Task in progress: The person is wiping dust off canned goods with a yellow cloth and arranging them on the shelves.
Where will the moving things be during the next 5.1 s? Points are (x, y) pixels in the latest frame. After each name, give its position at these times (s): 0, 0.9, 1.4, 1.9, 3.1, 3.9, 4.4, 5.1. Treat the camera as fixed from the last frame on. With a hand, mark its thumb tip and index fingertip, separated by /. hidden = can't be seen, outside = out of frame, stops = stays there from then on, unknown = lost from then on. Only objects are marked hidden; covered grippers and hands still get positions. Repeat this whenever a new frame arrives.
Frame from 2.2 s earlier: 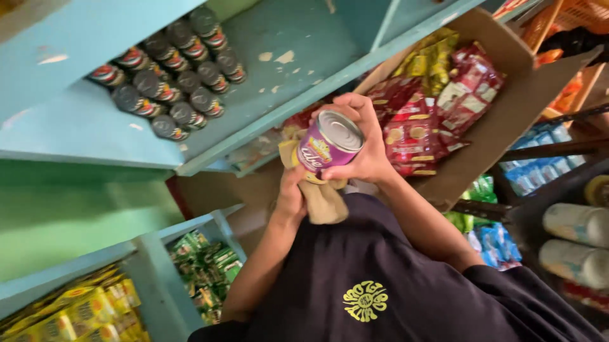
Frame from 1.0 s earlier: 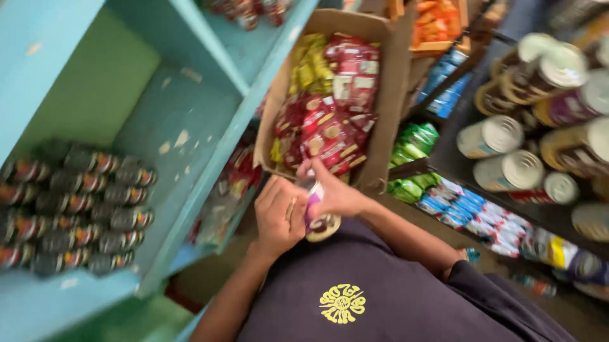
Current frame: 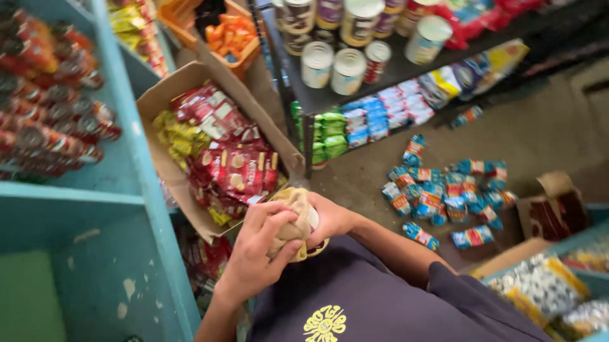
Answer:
purple-labelled ube can: (310, 228) (306, 225) (254, 208) (215, 178) (184, 212) (189, 212) (200, 228) (220, 222)
yellow cloth: (290, 220) (285, 217) (219, 201) (190, 183) (175, 236) (178, 238) (158, 246) (185, 248)
left hand: (299, 244)/(297, 216) (293, 254)/(276, 210) (217, 238)/(210, 182) (207, 210)/(194, 185) (226, 205)/(159, 218) (220, 204)/(163, 224) (124, 281)/(158, 218) (202, 251)/(201, 230)
right hand: (306, 246)/(281, 216) (303, 250)/(294, 192) (252, 242)/(242, 180) (227, 204)/(195, 153) (192, 203)/(167, 197) (210, 201)/(173, 200) (229, 252)/(176, 230) (260, 227)/(194, 228)

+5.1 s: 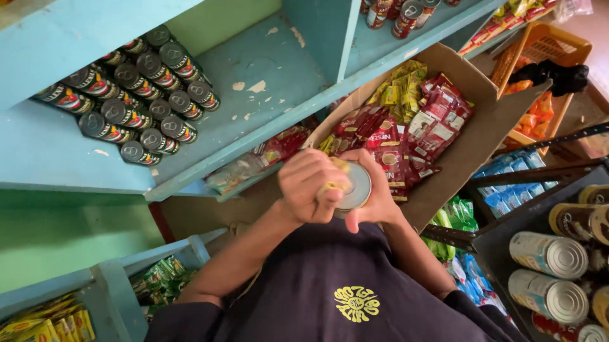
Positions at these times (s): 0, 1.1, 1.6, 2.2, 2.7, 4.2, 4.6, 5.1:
purple-labelled ube can: (352, 187) (352, 179) (351, 184) (362, 183) (341, 181) (339, 176) (326, 179) (350, 175)
yellow cloth: (335, 176) (343, 200) (350, 196) (357, 200) (364, 206) (356, 212) (334, 199) (332, 215)
left hand: (340, 201)/(351, 182) (363, 223)/(345, 167) (361, 207)/(350, 159) (375, 221)/(359, 160) (386, 231)/(371, 177) (380, 228)/(366, 164) (387, 234)/(373, 167) (338, 195)/(348, 190)
right hand: (355, 235)/(339, 157) (339, 220)/(337, 159) (339, 221)/(340, 169) (338, 202)/(344, 161) (339, 206)/(335, 164) (338, 186)/(341, 156) (332, 196)/(329, 163) (332, 205)/(348, 152)

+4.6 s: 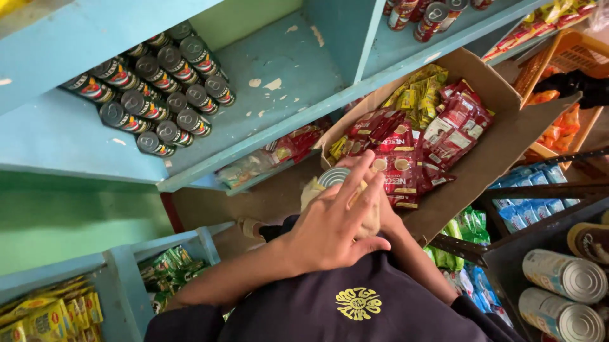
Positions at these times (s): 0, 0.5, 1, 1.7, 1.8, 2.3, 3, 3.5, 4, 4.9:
purple-labelled ube can: (336, 182) (360, 179) (375, 170) (363, 164) (369, 161) (439, 205) (442, 299) (439, 288) (441, 289) (446, 281)
yellow cloth: (343, 204) (339, 220) (356, 178) (347, 182) (351, 181) (399, 219) (399, 291) (411, 272) (413, 287) (416, 278)
left hand: (395, 243)/(384, 174) (347, 200)/(357, 196) (385, 206)/(363, 149) (359, 194)/(362, 166) (364, 195)/(368, 167) (399, 229)/(420, 201) (395, 301)/(423, 296) (403, 283)/(445, 281) (408, 300)/(453, 295) (414, 289)/(454, 296)
right hand: (340, 200)/(339, 166) (340, 209)/(359, 156) (394, 161)/(363, 145) (393, 150)/(351, 146) (398, 151)/(356, 144) (485, 205)/(457, 186) outside/(459, 289) (477, 335)/(452, 273) (479, 335)/(459, 280) (484, 324)/(463, 271)

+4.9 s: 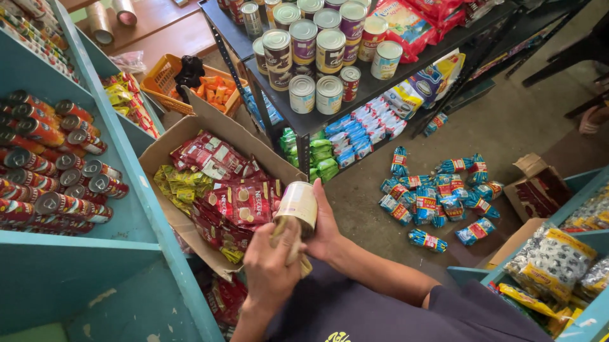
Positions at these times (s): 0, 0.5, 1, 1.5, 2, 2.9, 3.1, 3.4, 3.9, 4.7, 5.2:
purple-labelled ube can: (297, 209) (295, 211) (294, 225) (280, 251) (252, 240) (260, 239) (260, 215) (268, 202) (261, 235) (227, 255) (231, 292)
yellow cloth: (290, 243) (292, 276) (287, 245) (251, 264) (266, 275) (228, 238) (230, 221) (255, 238) (234, 255) (244, 303) (242, 339)
left hand: (303, 241)/(296, 216) (296, 261)/(299, 258) (293, 238)/(268, 206) (231, 247)/(252, 225) (249, 259)/(243, 247) (214, 267)/(237, 229) (266, 257)/(230, 230) (286, 245)/(247, 228) (218, 241)/(231, 228) (287, 259)/(239, 267) (242, 321)/(227, 318)
right hand: (322, 181)/(288, 195) (321, 182)/(287, 190) (290, 238)/(285, 211) (284, 280)/(258, 232) (261, 254)/(251, 216) (266, 264)/(235, 232) (261, 241)/(239, 201) (266, 224)/(248, 190) (269, 259)/(242, 227) (241, 262)/(208, 269) (238, 302)/(204, 302)

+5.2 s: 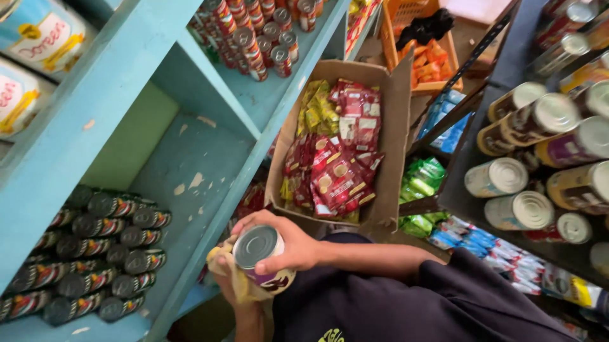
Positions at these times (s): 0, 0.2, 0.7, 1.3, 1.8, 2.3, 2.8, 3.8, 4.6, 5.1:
purple-labelled ube can: (264, 256) (259, 256) (249, 253) (268, 259) (269, 241) (279, 242) (285, 240) (286, 236) (290, 239) (274, 242)
yellow cloth: (233, 271) (237, 274) (230, 267) (243, 274) (262, 272) (255, 266) (266, 271) (258, 254) (278, 261) (266, 250)
left hand: (246, 264)/(242, 244) (295, 276)/(246, 236) (215, 260)/(233, 232) (253, 273)/(258, 243) (259, 266)/(254, 231) (279, 249)/(267, 241) (265, 264)/(267, 244) (291, 251)/(268, 224) (272, 259)/(285, 222) (281, 250)/(273, 220)
right hand: (259, 271)/(244, 238) (258, 274)/(243, 239) (253, 275)/(232, 224) (275, 295)/(260, 237) (275, 257)/(261, 212) (293, 262)/(269, 214) (301, 258)/(273, 215) (284, 267)/(275, 193) (297, 274)/(274, 210) (269, 268)/(274, 209)

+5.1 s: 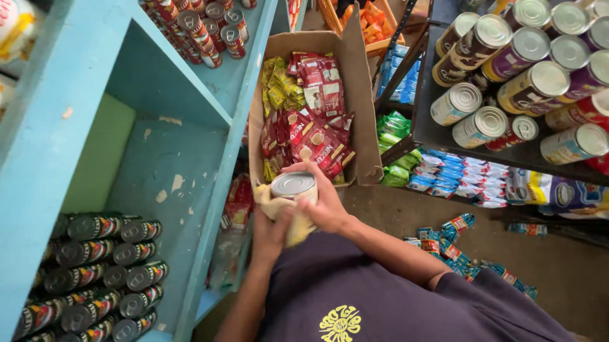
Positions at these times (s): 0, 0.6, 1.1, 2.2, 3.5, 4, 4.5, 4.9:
purple-labelled ube can: (294, 194) (293, 200) (309, 206) (315, 193) (308, 190) (317, 202) (313, 197) (325, 202)
yellow cloth: (284, 214) (290, 222) (287, 212) (299, 214) (291, 199) (285, 195) (287, 185) (304, 206)
left hand: (298, 209)/(282, 187) (305, 230)/(287, 193) (289, 201)/(287, 180) (316, 212)/(293, 177) (319, 199)/(293, 170) (288, 175)/(289, 169) (304, 188)/(286, 169) (322, 205)/(306, 190)
right hand: (299, 213)/(284, 169) (306, 201)/(291, 167) (309, 216)/(296, 177) (313, 199)/(308, 169) (329, 199)/(318, 165) (310, 215)/(327, 168) (300, 238)/(315, 164) (312, 238)/(319, 173)

